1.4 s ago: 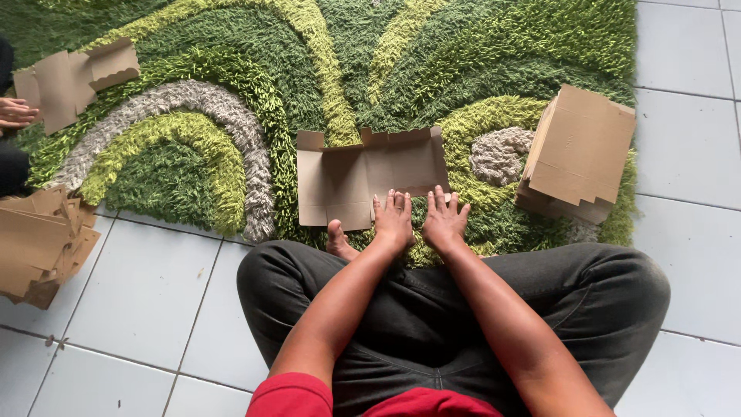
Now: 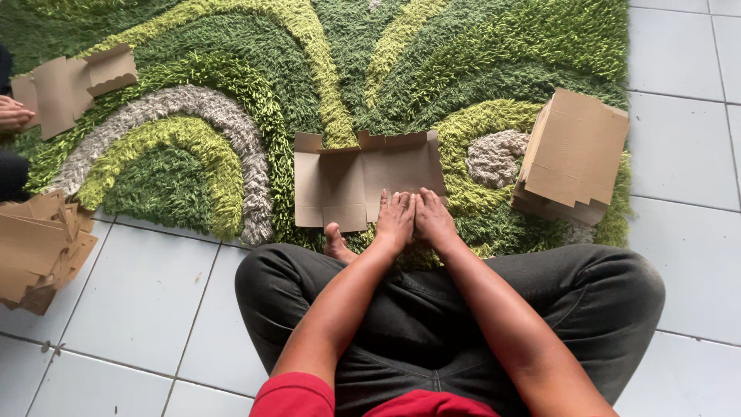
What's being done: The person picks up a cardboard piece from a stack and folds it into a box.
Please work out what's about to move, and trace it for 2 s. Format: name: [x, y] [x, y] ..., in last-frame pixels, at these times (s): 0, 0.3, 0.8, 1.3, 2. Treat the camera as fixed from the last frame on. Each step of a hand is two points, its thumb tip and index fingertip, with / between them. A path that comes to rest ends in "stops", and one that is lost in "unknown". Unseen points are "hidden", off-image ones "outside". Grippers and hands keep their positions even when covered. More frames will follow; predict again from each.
left hand: [411, 232]/[413, 197] [408, 225]/[406, 202] [409, 239]/[402, 198] [406, 240]/[392, 201] [380, 206]/[382, 187]
right hand: [417, 227]/[418, 196] [416, 220]/[416, 197] [421, 224]/[410, 198] [430, 219]/[428, 199] [435, 205]/[431, 187]

